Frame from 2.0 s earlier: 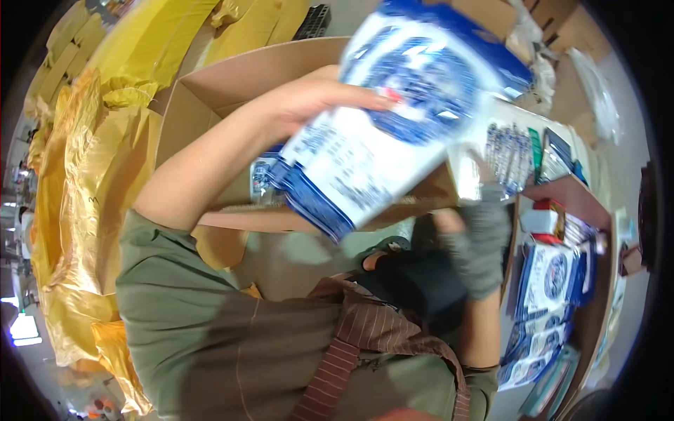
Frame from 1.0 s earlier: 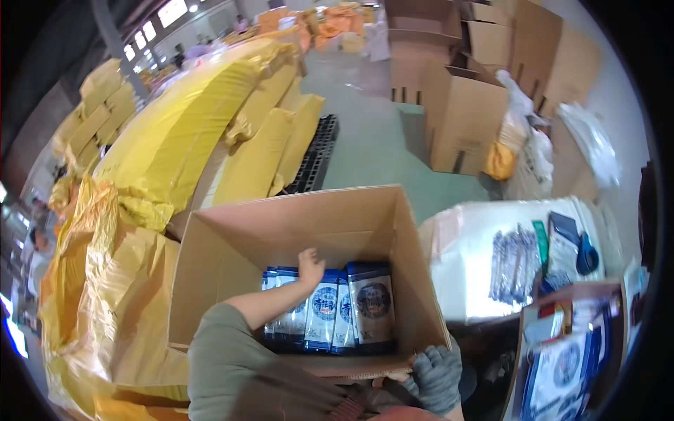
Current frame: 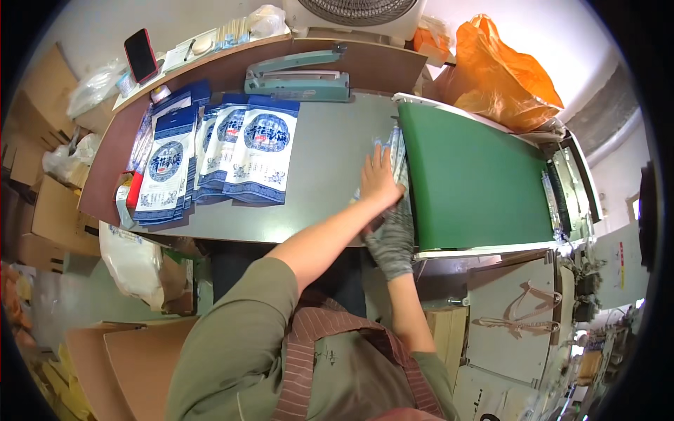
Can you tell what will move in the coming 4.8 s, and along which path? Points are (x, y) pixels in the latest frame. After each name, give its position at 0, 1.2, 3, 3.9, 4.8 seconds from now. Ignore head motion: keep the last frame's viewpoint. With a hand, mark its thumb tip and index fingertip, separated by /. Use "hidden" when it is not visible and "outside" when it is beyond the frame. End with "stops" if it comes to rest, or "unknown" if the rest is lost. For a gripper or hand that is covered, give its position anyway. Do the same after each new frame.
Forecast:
bundle of wrapped chopsticks: (394, 168) (331, 112) hidden (277, 268) (308, 279)
blue-and-white printed pouch: (166, 168) (166, 168) (184, 163) (186, 188) (213, 167)
left hand: (400, 184)/(382, 149) (321, 159)/(326, 136) (204, 209)/(198, 202) (212, 241)/(208, 226) (248, 192)/(248, 190)
right hand: (367, 221)/(390, 197) (301, 145)/(341, 103) (270, 183)/(269, 183) (287, 216)/(290, 216) (321, 231)/(321, 230)

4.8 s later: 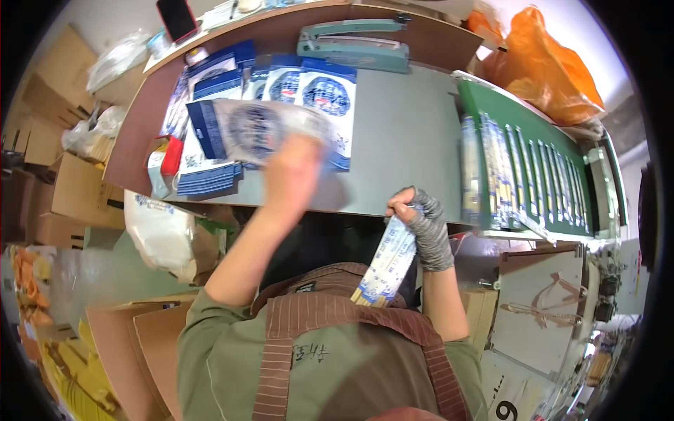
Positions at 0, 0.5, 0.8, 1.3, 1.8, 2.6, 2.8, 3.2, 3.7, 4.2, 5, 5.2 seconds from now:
bundle of wrapped chopsticks: (390, 259) (378, 244) (377, 255) (382, 87) hidden hidden hidden hidden hidden hidden hidden hidden
blue-and-white printed pouch: (263, 132) (366, 154) (377, 153) (373, 97) (365, 48) (290, 97) stops
bundle of wrapped chopsticks: hidden (461, 180) (461, 180) (461, 180) (461, 180) (461, 180) (461, 180) (439, 168) (423, 84) (351, 222) (330, 233) (335, 233)
blue-and-white printed pouch: (207, 147) (207, 147) (207, 147) (207, 147) (207, 147) (207, 147) (207, 147) (207, 147) (207, 147) (207, 147) (217, 127) (216, 125)
left hand: (310, 160)/(310, 158) (369, 187)/(373, 182) (377, 228)/(389, 216) (374, 59)/(381, 49) (339, 4)/outside (428, 174)/(418, 148) (442, 155)/(424, 147) (437, 141)/(409, 133) (456, 148)/(416, 73) (388, 228)/(392, 228) (222, 177)/(221, 166) (217, 171)/(217, 166)
right hand: (398, 207)/(394, 206) (373, 194)/(374, 192) (367, 247)/(382, 223) (415, 79)/(403, 60) outside (553, 176)/(554, 178) (516, 175)/(526, 174) (451, 157)/(476, 156) (435, 114)/(450, 90) (373, 175)/(378, 162) (354, 184)/(353, 187) (358, 182)/(356, 186)

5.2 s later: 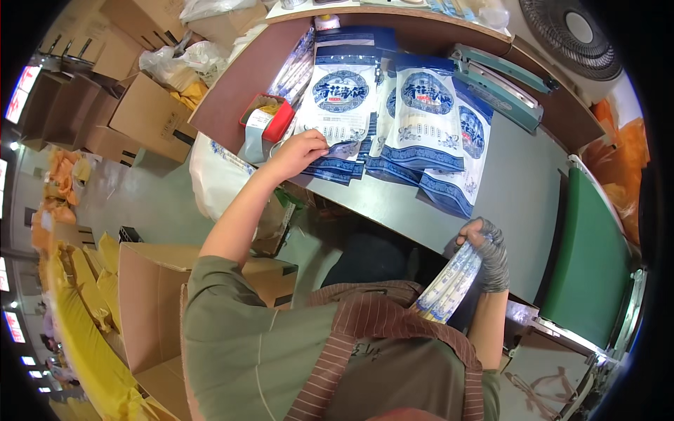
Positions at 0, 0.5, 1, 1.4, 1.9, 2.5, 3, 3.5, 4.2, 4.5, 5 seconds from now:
bundle of wrapped chopsticks: (451, 282) (465, 279) (480, 298) (500, 321) (513, 313) (511, 311) (515, 317) (479, 296) (619, 289) hidden hidden
blue-and-white printed pouch: (337, 107) (337, 127) (361, 144) (456, 128) (505, 189) (508, 184) (504, 195) (497, 195) (541, 222) (556, 211) (552, 219)
left hand: (325, 156)/(326, 150) (342, 126)/(331, 125) (355, 134)/(361, 130) (487, 189)/(490, 185) (472, 228)/(487, 222) (478, 232)/(488, 226) (481, 242)/(487, 237) (486, 255)/(494, 251) (588, 199)/(599, 195) (595, 168)/(602, 165) (572, 237)/(574, 185)
right hand: (471, 232)/(466, 232) (475, 235)/(470, 236) (484, 247)/(478, 248) (498, 268)/(492, 265) (499, 265)/(499, 257) (510, 274)/(509, 267) (506, 275)/(505, 267) (470, 263)/(479, 255) (572, 216)/(591, 196) (588, 206)/(598, 177) (593, 179)/(594, 170)

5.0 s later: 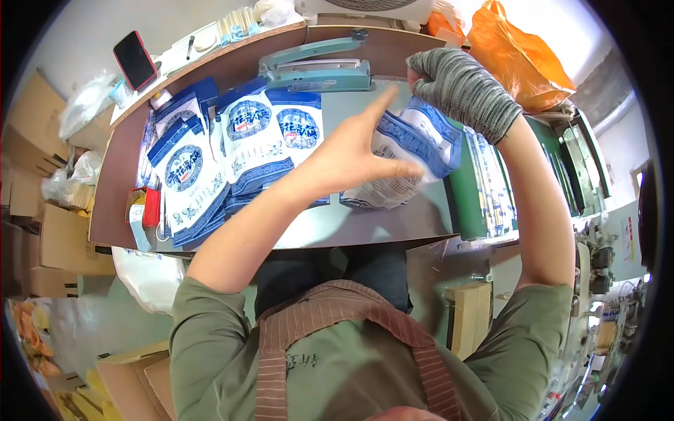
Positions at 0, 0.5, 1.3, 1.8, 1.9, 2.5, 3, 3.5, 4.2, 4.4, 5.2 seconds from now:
blue-and-white printed pouch: (409, 153) (351, 73) (258, 133) (274, 157) (286, 198) (147, 409) (240, 415) (244, 411) stops
stack of blue-and-white pouches: (252, 143) (252, 143) (256, 139) (272, 161) (282, 201) (149, 409) (241, 415) (246, 410) stops
stack of blue-and-white pouches: (300, 139) (300, 139) (300, 139) (300, 139) (300, 139) hidden hidden (307, 116) (276, 135) (252, 206) (187, 400)
left hand: (414, 158)/(396, 109) (315, 16)/(320, 5) (244, 184)/(238, 180) (248, 149)/(252, 158) (249, 183)/(255, 188) (127, 414)/(119, 398) outside (200, 414)/(194, 416) (178, 310)/(161, 285) (214, 242)/(233, 227) (181, 397)/(188, 390)
right hand: (414, 88)/(415, 79) (388, 55)/(383, 32) (260, 133)/(276, 105) (269, 153)/(269, 159) (278, 191)/(275, 191) (200, 169)/(196, 143) (192, 205)/(196, 192) (295, 113)/(303, 113) (271, 135)/(266, 142) (253, 213)/(249, 202) (183, 266)/(181, 263)

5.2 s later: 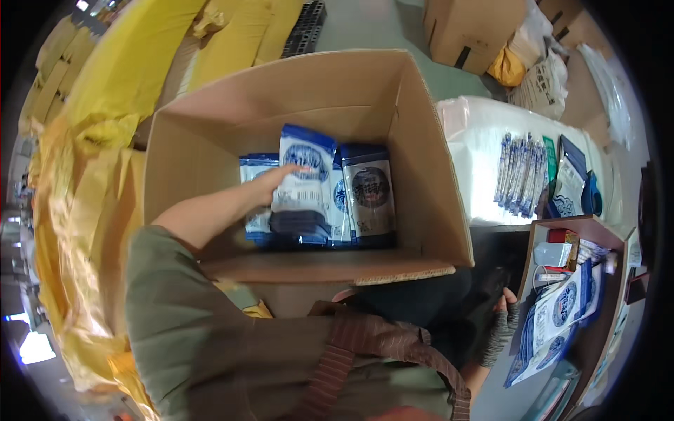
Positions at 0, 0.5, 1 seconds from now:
stack of blue-and-white pouches: (304, 182) (318, 196) hidden
left hand: (308, 168)/(315, 177) (322, 178)/(302, 169) (527, 343)/(548, 328)
right hand: (503, 299)/(504, 290) (472, 328)/(488, 315) outside

